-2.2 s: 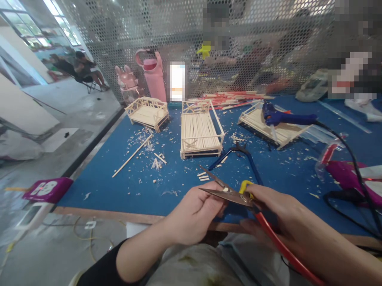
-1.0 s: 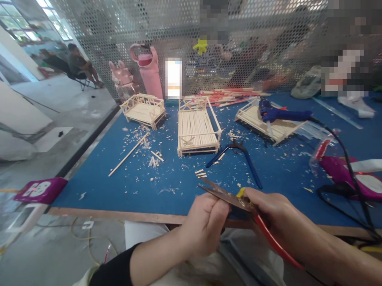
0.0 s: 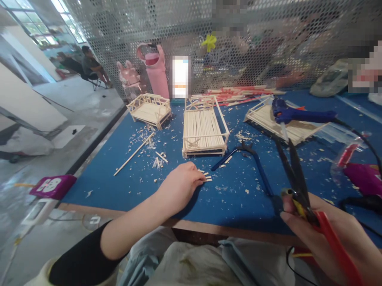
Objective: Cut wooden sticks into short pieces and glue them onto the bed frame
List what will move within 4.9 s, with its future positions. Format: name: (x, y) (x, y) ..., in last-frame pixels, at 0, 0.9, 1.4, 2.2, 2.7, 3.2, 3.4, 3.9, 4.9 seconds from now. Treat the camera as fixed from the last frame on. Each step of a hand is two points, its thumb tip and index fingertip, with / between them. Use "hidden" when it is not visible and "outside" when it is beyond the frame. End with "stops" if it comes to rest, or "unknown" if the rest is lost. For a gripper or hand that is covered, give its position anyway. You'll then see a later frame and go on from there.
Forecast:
red and yellow handled scissors: (303, 203) (273, 206) (254, 194) (237, 199) (234, 161) (230, 148) (229, 150) (229, 153) (248, 138)
short wooden stick piece: (203, 172) (206, 179) (206, 186) (216, 187) (218, 157) (211, 148) (213, 149) (210, 165) (207, 183)
left hand: (200, 179)/(203, 184) (206, 181)/(208, 175) (222, 185)/(210, 185) (220, 188)/(209, 187) (227, 159)/(228, 160) (214, 152)/(219, 150) (217, 153)/(218, 149) (216, 159)/(222, 156) (208, 177)/(211, 181)
right hand: (285, 209)/(285, 219) (265, 214)/(270, 224) (248, 209)/(256, 216) (228, 211)/(243, 218) (231, 172)/(238, 171) (228, 161)/(230, 153) (228, 161)/(230, 153) (232, 163)/(234, 153) (240, 150)/(246, 150)

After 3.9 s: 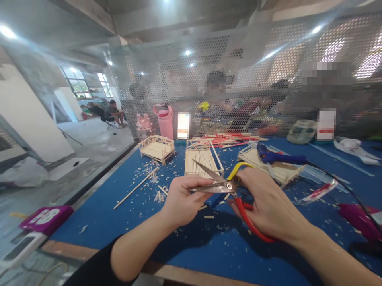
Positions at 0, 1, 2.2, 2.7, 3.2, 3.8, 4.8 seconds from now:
red and yellow handled scissors: (230, 187) (244, 174) (244, 182) (238, 180) (227, 187) (246, 175) (228, 185)
short wooden stick piece: (213, 193) (211, 216) (215, 222) stops
short wooden stick piece: hidden hidden (212, 184) (208, 179) (212, 182) (226, 196) (211, 180)
left hand: (217, 189)/(222, 186) (212, 211)/(215, 216) (212, 183)/(212, 187) (214, 175)/(206, 178) (215, 177)/(212, 194) (226, 194)/(231, 194) (210, 180)/(218, 180)
right hand: (233, 197)/(233, 187) (239, 185)/(244, 185) (232, 189)/(239, 193) (230, 189)/(236, 192) (226, 197)/(231, 196) (226, 190)/(229, 195) (220, 201)/(229, 195)

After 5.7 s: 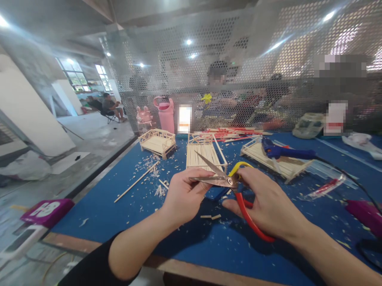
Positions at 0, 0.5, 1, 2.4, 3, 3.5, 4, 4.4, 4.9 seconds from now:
red and yellow handled scissors: (230, 181) (230, 183) (230, 179) (255, 168) (251, 171) (232, 177) (230, 180) (231, 181) (230, 177)
short wooden stick piece: (215, 176) (216, 180) (214, 174) (206, 165) (228, 190) (217, 174) stops
left hand: (215, 179)/(220, 179) (217, 181)/(230, 182) (215, 175)/(217, 175) (212, 167)/(209, 164) (234, 192)/(224, 195) (221, 174)/(216, 175) (214, 178)/(214, 177) (219, 177)/(218, 178) (220, 175)/(223, 175)
right hand: (225, 196)/(232, 184) (242, 194)/(237, 193) (238, 191)/(235, 186) (247, 181)/(246, 172) (228, 190)/(231, 188) (224, 192)/(233, 184) (223, 194)/(233, 182) (224, 194)/(233, 188) (237, 190)/(233, 184)

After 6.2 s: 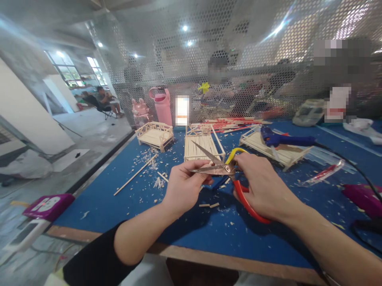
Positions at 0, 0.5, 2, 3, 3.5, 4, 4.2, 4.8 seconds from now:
red and yellow handled scissors: (228, 169) (228, 171) (245, 157) (243, 160) (229, 165) (229, 166) (229, 166) (229, 172)
short wooden stick piece: (213, 164) (213, 167) hidden hidden (199, 193) stops
short wooden stick piece: (204, 205) (204, 205) (207, 204) (224, 171) (214, 161) (214, 158) (214, 158) (213, 164)
left hand: (220, 166)/(216, 167) (217, 170)/(216, 170) (204, 205)/(207, 205) (226, 171)/(234, 173) (219, 159)/(216, 164) (223, 159)/(218, 161) (221, 160)/(218, 164) (216, 164)/(215, 170)
right hand: (236, 181)/(229, 170) (234, 182)/(231, 176) (246, 171)/(257, 172) (225, 174)/(228, 178) (223, 180)/(231, 174) (223, 182)/(231, 175) (222, 182)/(231, 176) (230, 185)/(236, 185)

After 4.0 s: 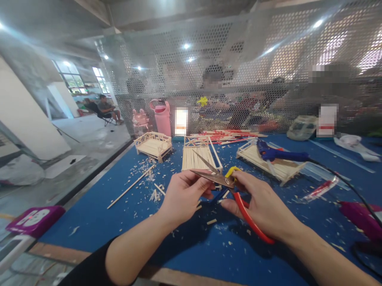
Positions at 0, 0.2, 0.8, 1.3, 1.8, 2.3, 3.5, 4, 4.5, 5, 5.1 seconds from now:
red and yellow handled scissors: (227, 181) (228, 182) (228, 187) (252, 169) (251, 162) (251, 173) (226, 181) (227, 184) (227, 184) (264, 161) (260, 164)
short wooden stick piece: (213, 174) (213, 175) (212, 180) (175, 152) (232, 193) (227, 194) (211, 176) (211, 177) (207, 175) (204, 208) (204, 208)
left hand: (222, 176)/(216, 177) (220, 177)/(216, 180) (214, 180)/(214, 186) (176, 145)/(176, 148) (229, 197)/(232, 199) (226, 196)/(233, 195) (213, 176)/(216, 177) (214, 176)/(217, 178) (208, 176)/(216, 175) (205, 211)/(205, 210) (204, 201)/(207, 203)
right hand: (222, 198)/(230, 191) (220, 198)/(230, 192) (229, 201)/(235, 201) (237, 174)/(245, 183) (230, 194)/(234, 190) (228, 193)/(231, 191) (219, 194)/(228, 190) (220, 198)/(229, 194) (233, 197)/(232, 197) (254, 177)/(256, 176) (252, 179)/(256, 177)

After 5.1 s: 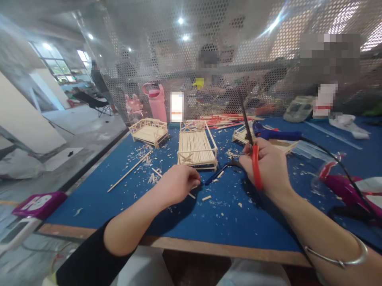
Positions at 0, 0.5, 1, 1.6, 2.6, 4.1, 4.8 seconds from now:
red and yellow handled scissors: (251, 143) (247, 147) (244, 148) (226, 158) (237, 145) (239, 154) (214, 165)
short wooden stick piece: (207, 198) (213, 193) (180, 171) (204, 150) (221, 176) (213, 174) (201, 166)
left hand: (198, 181)/(201, 183) (211, 192)/(208, 196) (187, 181)/(184, 190) (207, 148)/(204, 151) (220, 177)/(217, 189) (220, 177)/(220, 166) (194, 151)/(200, 169)
right hand: (243, 158)/(247, 156) (238, 160)/(242, 159) (236, 162)/(238, 158) (221, 169)/(227, 169) (218, 168)/(221, 171) (217, 169)/(221, 170) (215, 178)/(206, 179)

